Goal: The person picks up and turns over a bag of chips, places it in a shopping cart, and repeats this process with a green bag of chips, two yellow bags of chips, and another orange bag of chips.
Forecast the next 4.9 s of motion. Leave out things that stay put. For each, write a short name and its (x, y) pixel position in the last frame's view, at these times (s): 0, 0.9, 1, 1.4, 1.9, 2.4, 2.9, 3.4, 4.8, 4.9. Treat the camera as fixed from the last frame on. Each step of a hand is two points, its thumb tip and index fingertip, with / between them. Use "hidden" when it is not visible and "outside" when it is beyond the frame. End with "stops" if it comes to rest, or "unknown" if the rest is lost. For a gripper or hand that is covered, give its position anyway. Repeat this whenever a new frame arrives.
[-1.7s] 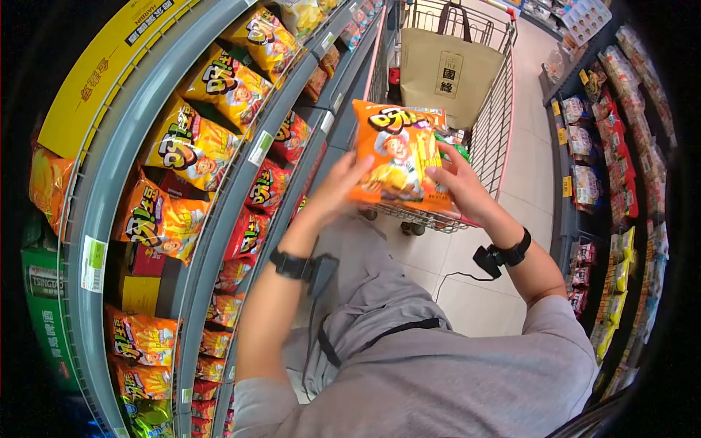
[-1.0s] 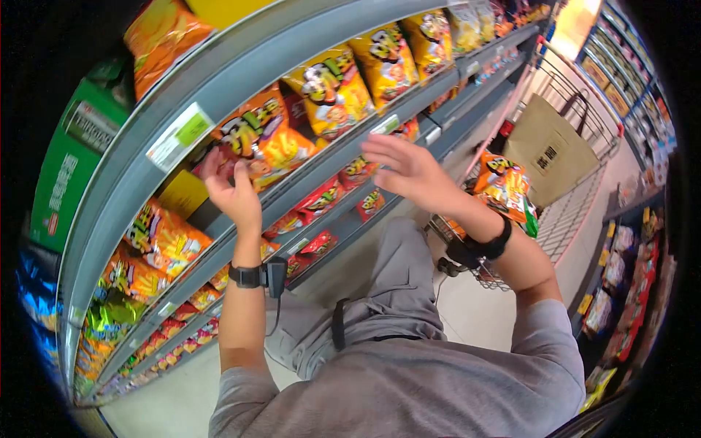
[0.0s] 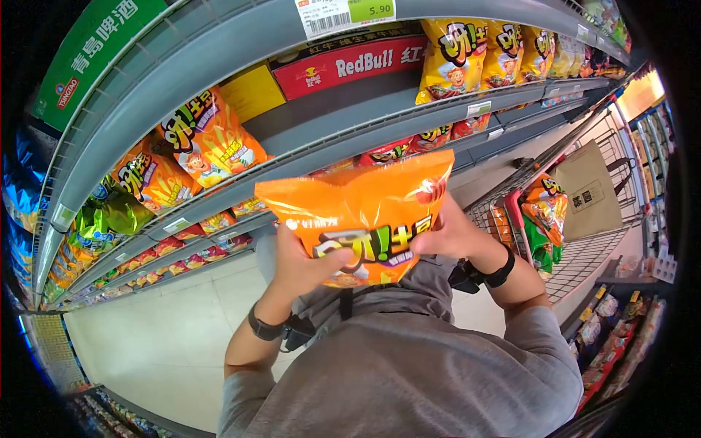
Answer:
orange chip bag: (356, 222) (364, 244) (361, 237) (354, 234) (355, 205) (351, 202) (355, 190) (353, 189) (350, 198) (350, 196)
left hand: (347, 255)/(323, 203) (331, 228)/(332, 215) (319, 214)/(324, 203) (303, 191)/(305, 180) (329, 212)/(303, 167) (336, 214)/(315, 181) (352, 223)/(325, 182) (348, 225)/(320, 181) (352, 246)/(307, 179) (355, 243)/(303, 175)
right hand: (410, 250)/(390, 179) (412, 200)/(391, 170) (407, 227)/(382, 178) (378, 232)/(365, 199) (378, 223)/(374, 184) (381, 225)/(374, 185) (387, 223)/(381, 183) (383, 227)/(378, 186) (381, 230)/(375, 181) (381, 228)/(376, 176)

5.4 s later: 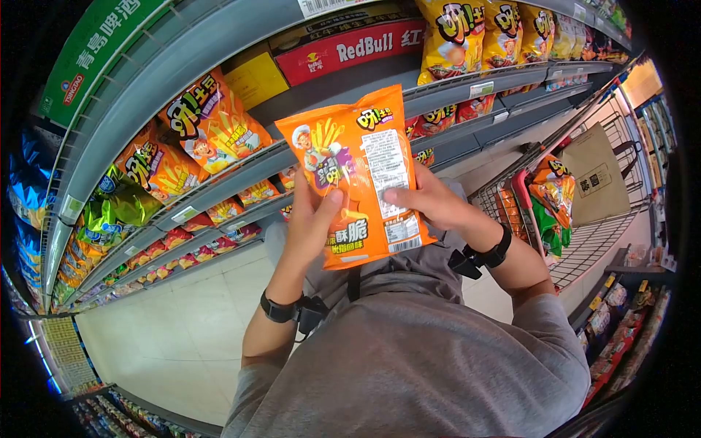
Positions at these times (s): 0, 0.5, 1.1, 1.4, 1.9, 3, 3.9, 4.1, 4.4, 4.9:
orange chip bag: (356, 181) (373, 204) (377, 202) (408, 184) (540, 173) (581, 209) (600, 213) (600, 213) (597, 218) (586, 222)
yellow chip bag: (451, 38) (451, 38) (451, 38) (451, 38) (451, 38) (451, 38) (499, 105) (456, 175) (425, 182) (428, 185)
left hand: (340, 191)/(321, 159) (348, 193)/(359, 191) (364, 215)/(351, 186) (393, 199)/(378, 172) (510, 209)/(519, 161) (501, 57)/(496, 45) (494, 81)/(494, 71) (463, 139)/(447, 123) (425, 154)/(411, 140) (403, 131)/(400, 127)
right hand: (386, 194)/(374, 162) (391, 184)/(376, 196) (398, 196)/(387, 195) (425, 206)/(423, 176) (530, 195)/(536, 172) (585, 244)/(601, 236) (545, 190)/(552, 165) (554, 195)/(553, 187) (574, 214)/(581, 210) (490, 217)/(487, 137)

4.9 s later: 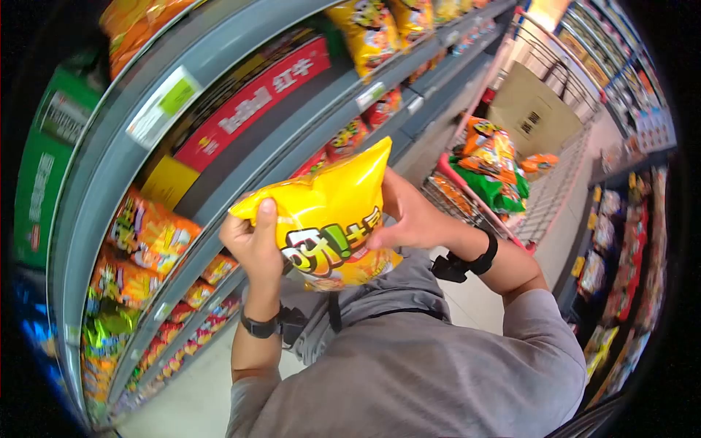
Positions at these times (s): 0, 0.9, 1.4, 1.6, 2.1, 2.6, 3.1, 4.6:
yellow chip bag: (329, 224) (290, 255) (293, 255) (288, 254) (275, 227) (261, 258) (273, 257) (283, 235)
left hand: (265, 200)/(267, 194) (272, 268)/(266, 252) (290, 278)/(270, 252) (278, 275)/(263, 252) (287, 273)/(247, 240) (262, 280)/(243, 255) (275, 283)/(251, 254) (269, 252)/(268, 232)
right hand: (366, 248)/(346, 167) (288, 256)/(285, 237) (301, 254)/(291, 228) (302, 256)/(289, 234) (286, 250)/(281, 206) (296, 262)/(279, 209) (297, 275)/(282, 223) (296, 231)/(297, 209)

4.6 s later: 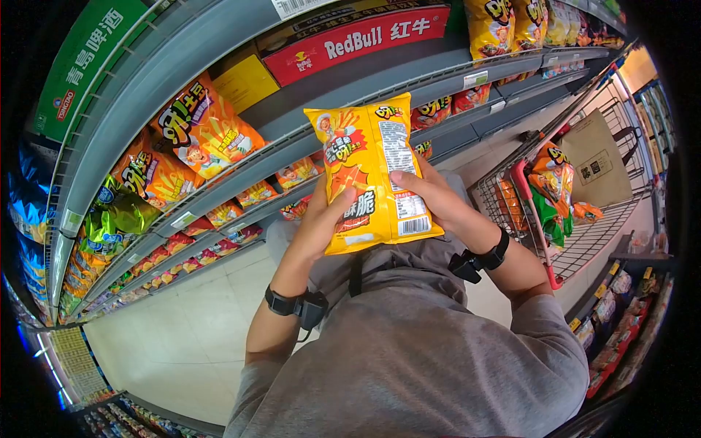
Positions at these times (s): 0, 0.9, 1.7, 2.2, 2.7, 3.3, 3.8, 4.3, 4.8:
yellow chip bag: (371, 175) (372, 176) (372, 176) (394, 137) (423, 125) (571, 197) (583, 191) stops
right hand: (393, 175)/(389, 155) (393, 176)/(390, 155) (393, 176)/(389, 156) (415, 162)/(423, 132) (505, 191)/(518, 148) (585, 233)/(583, 218) (582, 225)/(592, 205) unknown

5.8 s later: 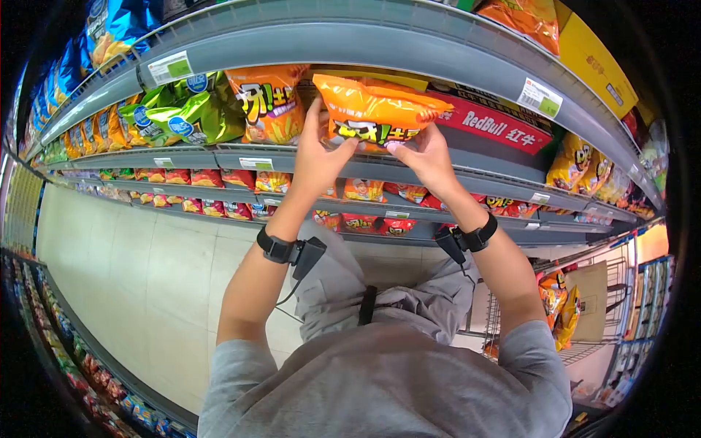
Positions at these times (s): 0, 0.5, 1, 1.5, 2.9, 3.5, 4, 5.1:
orange chip bag: (378, 112) (410, 160) (438, 220) (449, 221) (434, 223) (461, 200) (438, 210) (443, 202)
left hand: (354, 141)/(326, 97) (380, 201)/(361, 123) (426, 232)/(412, 183) (444, 239)/(434, 199) (433, 227)/(419, 196) (437, 233)/(434, 199) (416, 234)/(409, 204) (429, 203)/(413, 175)
right hand: (391, 144)/(406, 108) (419, 195)/(421, 170) (444, 260)/(449, 216) (466, 237)/(464, 216) (464, 234)/(451, 219) (467, 218)/(471, 196) (486, 226)/(490, 189) (454, 244)/(456, 202)

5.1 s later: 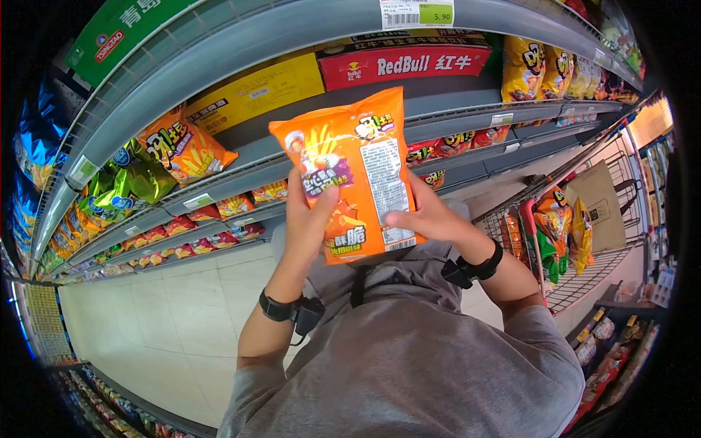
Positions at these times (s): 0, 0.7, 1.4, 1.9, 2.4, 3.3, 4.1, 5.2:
orange chip bag: (353, 178) (373, 172) (487, 148) (580, 255) (601, 246) (599, 216) hidden hidden
left hand: (337, 186)/(316, 161) (358, 195)/(347, 168) (473, 184)/(459, 146) (579, 240)/(568, 235) (580, 238)/(584, 220) (516, 115)/(514, 95) (466, 157)/(471, 138) (427, 196)/(434, 182)
right hand: (384, 220)/(380, 169) (400, 184)/(391, 165) (506, 235)/(524, 186) (571, 279)/(573, 270) (593, 276)/(600, 270) (551, 98)/(561, 93) (538, 73)/(539, 69) (539, 73)/(537, 72)

